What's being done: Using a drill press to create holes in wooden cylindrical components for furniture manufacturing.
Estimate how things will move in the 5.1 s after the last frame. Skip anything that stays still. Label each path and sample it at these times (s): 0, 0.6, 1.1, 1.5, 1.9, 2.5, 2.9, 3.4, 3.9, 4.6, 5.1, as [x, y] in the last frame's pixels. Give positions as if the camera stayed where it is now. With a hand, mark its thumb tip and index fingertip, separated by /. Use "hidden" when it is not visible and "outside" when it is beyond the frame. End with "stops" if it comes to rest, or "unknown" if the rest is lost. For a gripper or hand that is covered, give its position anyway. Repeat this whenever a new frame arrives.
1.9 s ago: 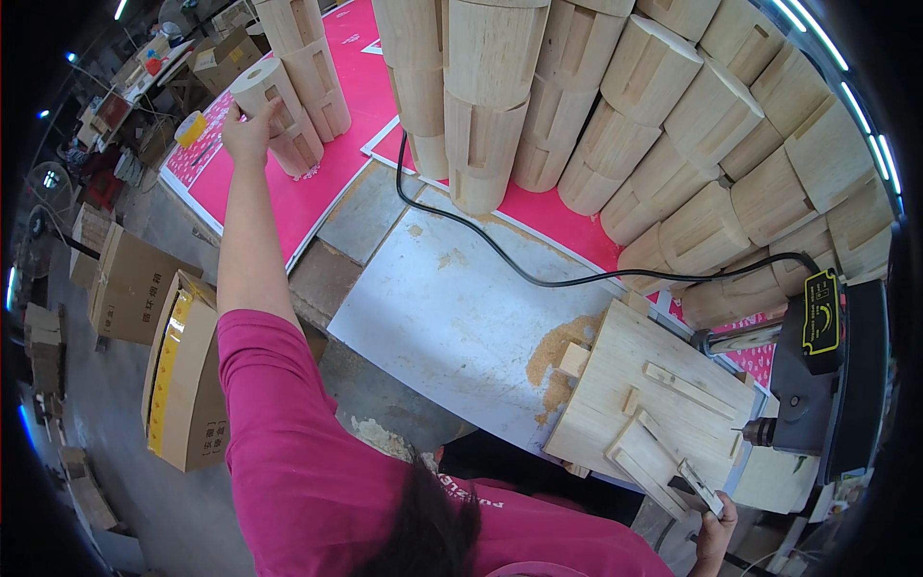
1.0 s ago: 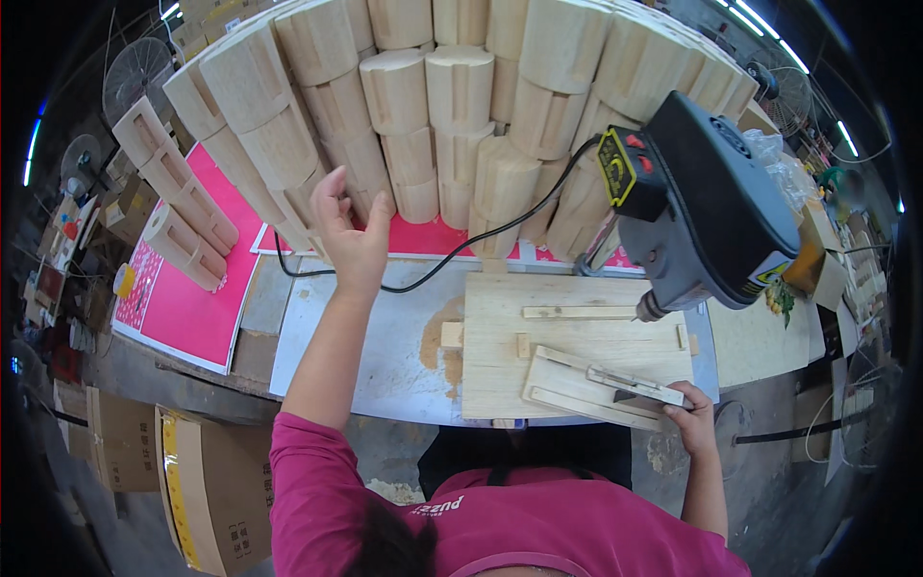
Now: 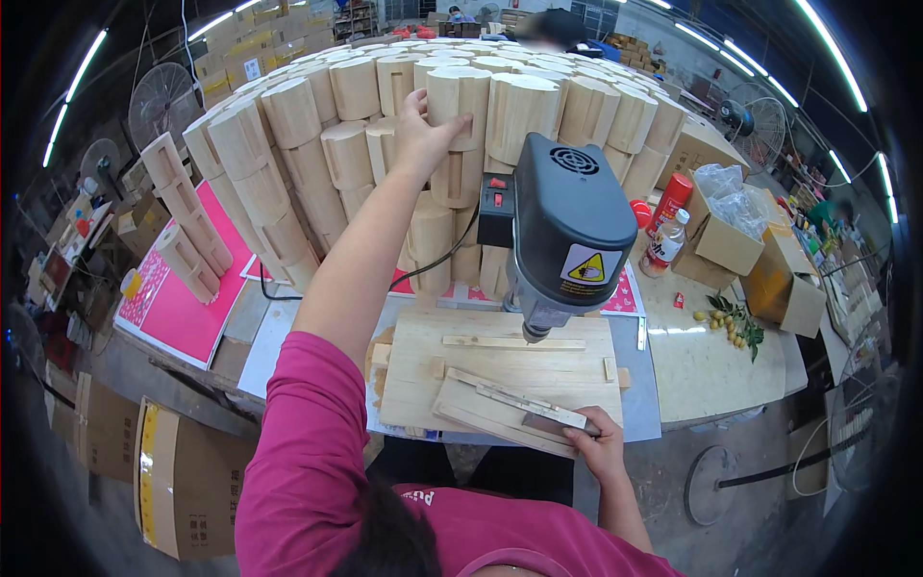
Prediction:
wooden drilling jig with guide bar: hidden [527, 407] [520, 413] [526, 408] [528, 399] [524, 369] [529, 369] [532, 366] [531, 368] [552, 369] [548, 363]
grooved wooden cylinder: [457, 107] [422, 370] [453, 415] [495, 404] [508, 390] [503, 358] [505, 357] [509, 359] [511, 361] [531, 358] [531, 357]
drill press metal feed lever: hidden hidden hidden hidden hidden hidden [645, 226] [612, 323] [625, 313] [616, 308] [601, 322]
left hand: [467, 120]/[422, 95] [422, 348]/[426, 321] [462, 395]/[466, 380] [440, 391]/[439, 375] [488, 435]/[470, 386] [475, 393]/[473, 358] [476, 392]/[475, 359] [480, 394]/[476, 361] [487, 395]/[479, 368] [504, 394]/[499, 362] [503, 394]/[496, 363]

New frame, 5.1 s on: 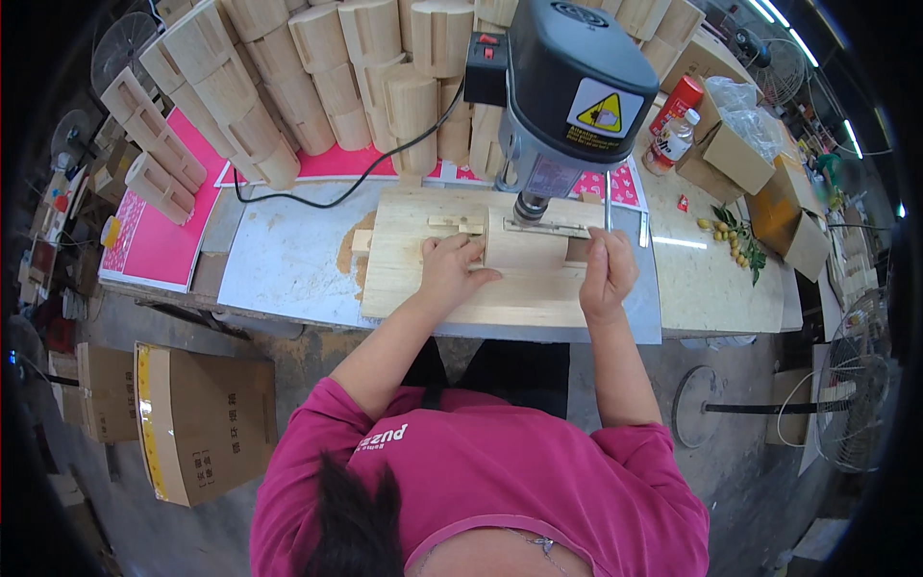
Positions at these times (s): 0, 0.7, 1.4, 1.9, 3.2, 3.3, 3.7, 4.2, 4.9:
wooden drilling jig with guide bar: [545, 248] [547, 249] [527, 296] [517, 310] [524, 254] [521, 252] [519, 250] [519, 249] [547, 252]
grooved wooden cylinder: [526, 239] [525, 239] [404, 284] [453, 303] [498, 236] [495, 236] [494, 237] [494, 237] [523, 239]
drill press metal feed lever: [607, 202] hidden hidden hidden hidden [655, 108] [625, 180] [605, 195] [641, 139]
left hand: [495, 280]/[488, 245] [494, 276]/[490, 246] [361, 258]/[369, 275] [414, 267]/[416, 290] [465, 278]/[460, 238] [464, 279]/[460, 239] [465, 278]/[458, 244] [466, 278]/[458, 252] [493, 279]/[487, 239]
right hand: [605, 239]/[599, 229] [597, 239]/[605, 218] [595, 296]/[595, 280] [592, 310]/[592, 296] [655, 130]/[669, 104] [669, 73]/[656, 63] [650, 184]/[646, 186] [595, 233]/[597, 212] [660, 98]/[655, 106]

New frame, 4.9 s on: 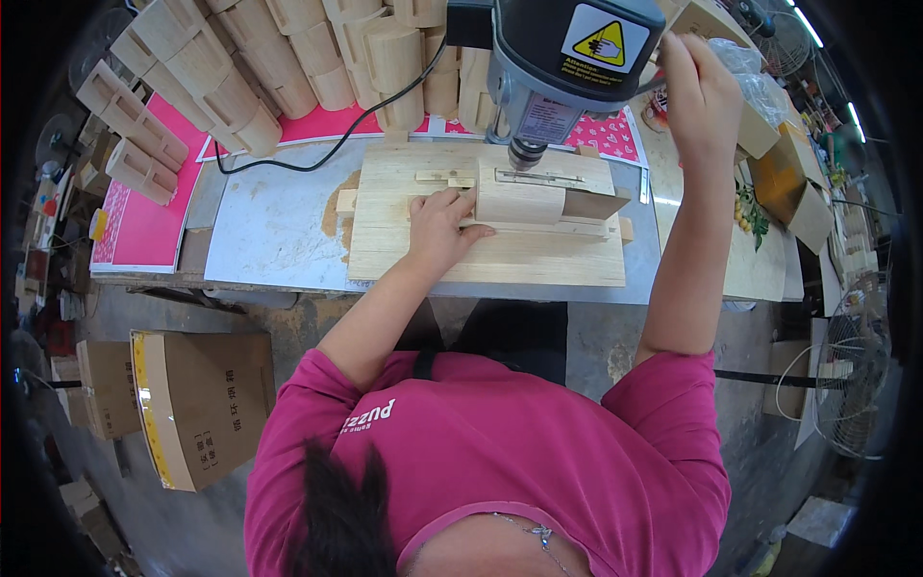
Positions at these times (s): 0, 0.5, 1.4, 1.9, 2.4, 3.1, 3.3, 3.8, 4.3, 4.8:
wooden drilling jig with guide bar: [545, 206] [544, 206] [547, 203] [512, 264] [484, 263] [520, 262] [527, 264] [518, 267] [531, 210] [520, 204]
grooved wooden cylinder: [519, 192] [521, 194] [522, 193] [340, 231] [301, 228] [418, 238] [432, 237] [493, 252] [511, 200] [492, 190]
drill press metal feed lever: [648, 87] [608, 148] hidden hidden hidden hidden hidden hidden hidden hidden
left hand: [488, 235]/[481, 193] [489, 234]/[482, 193] [490, 227]/[485, 198] [313, 239]/[308, 213] [252, 219]/[275, 228] [364, 198]/[378, 226] [380, 201]/[398, 230] [465, 279]/[458, 245] [476, 242]/[466, 203] [455, 229]/[451, 196]
right hand: [669, 44]/[662, 53] [595, 189]/[591, 178] [597, 186]/[603, 158] [581, 256]/[583, 242] [551, 265]/[556, 247] [587, 262]/[592, 243] [596, 264]/[600, 245] [578, 271]/[582, 256] [585, 213]/[594, 192] [630, 133]/[654, 92]

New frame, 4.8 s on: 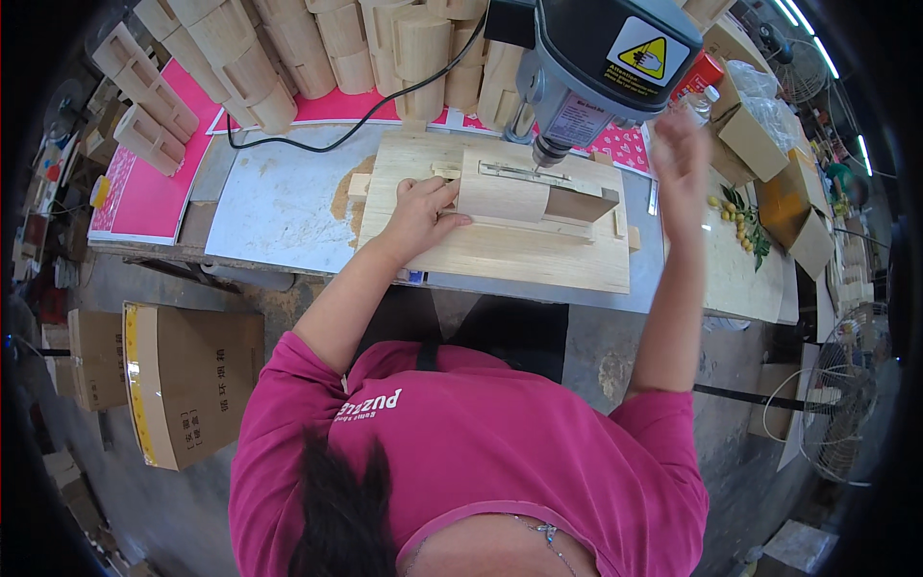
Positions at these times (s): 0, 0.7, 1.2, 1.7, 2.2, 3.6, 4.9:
wooden drilling jig with guide bar: [531, 203] [530, 201] [530, 204] [556, 209] [554, 203] [531, 245] [544, 267]
grooved wooden cylinder: [503, 188] [503, 187] [505, 186] [535, 193] [538, 187] [263, 210] [105, 107]
drill press metal feed lever: hidden [640, 146] [661, 138] [671, 111] [625, 152] hidden hidden
left hand: [464, 224]/[463, 190] [464, 221]/[464, 194] [467, 222]/[464, 196] [493, 228]/[492, 194] [492, 222]/[492, 191] [300, 222]/[273, 192] [120, 108]/[101, 121]
right hand: [647, 142]/[672, 105] [650, 179]/[646, 166] [677, 143]/[671, 152] [700, 75]/[694, 94] [609, 193]/[604, 179] [591, 261]/[596, 246] [593, 287]/[611, 274]

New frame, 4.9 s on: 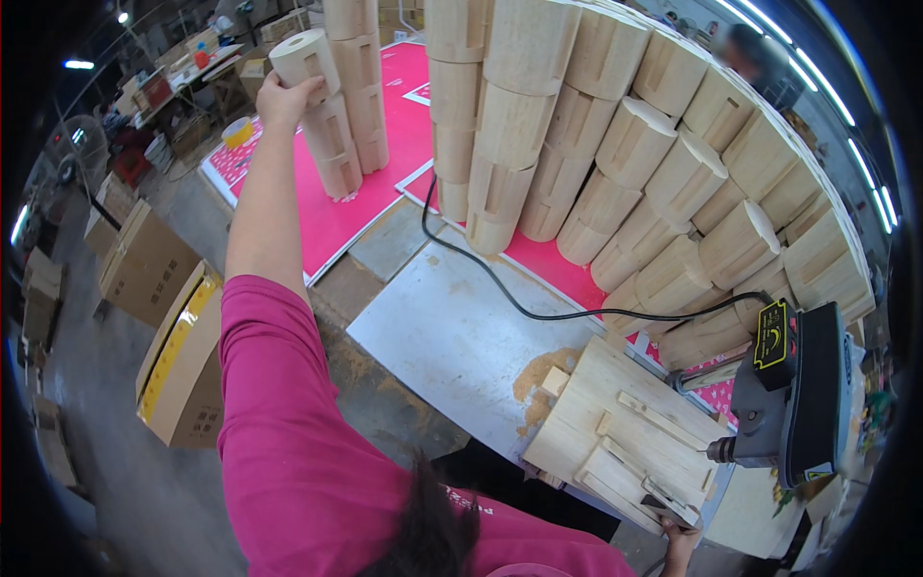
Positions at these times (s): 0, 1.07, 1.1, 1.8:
grooved wooden cylinder: [307, 68] [332, 73] stops
grooved wooden cylinder: [822, 263] [822, 263] [822, 263] [705, 227]
left hand: [319, 81]/[288, 74] [628, 210]/[622, 154] [649, 220]/[646, 164] [719, 242]/[706, 192]

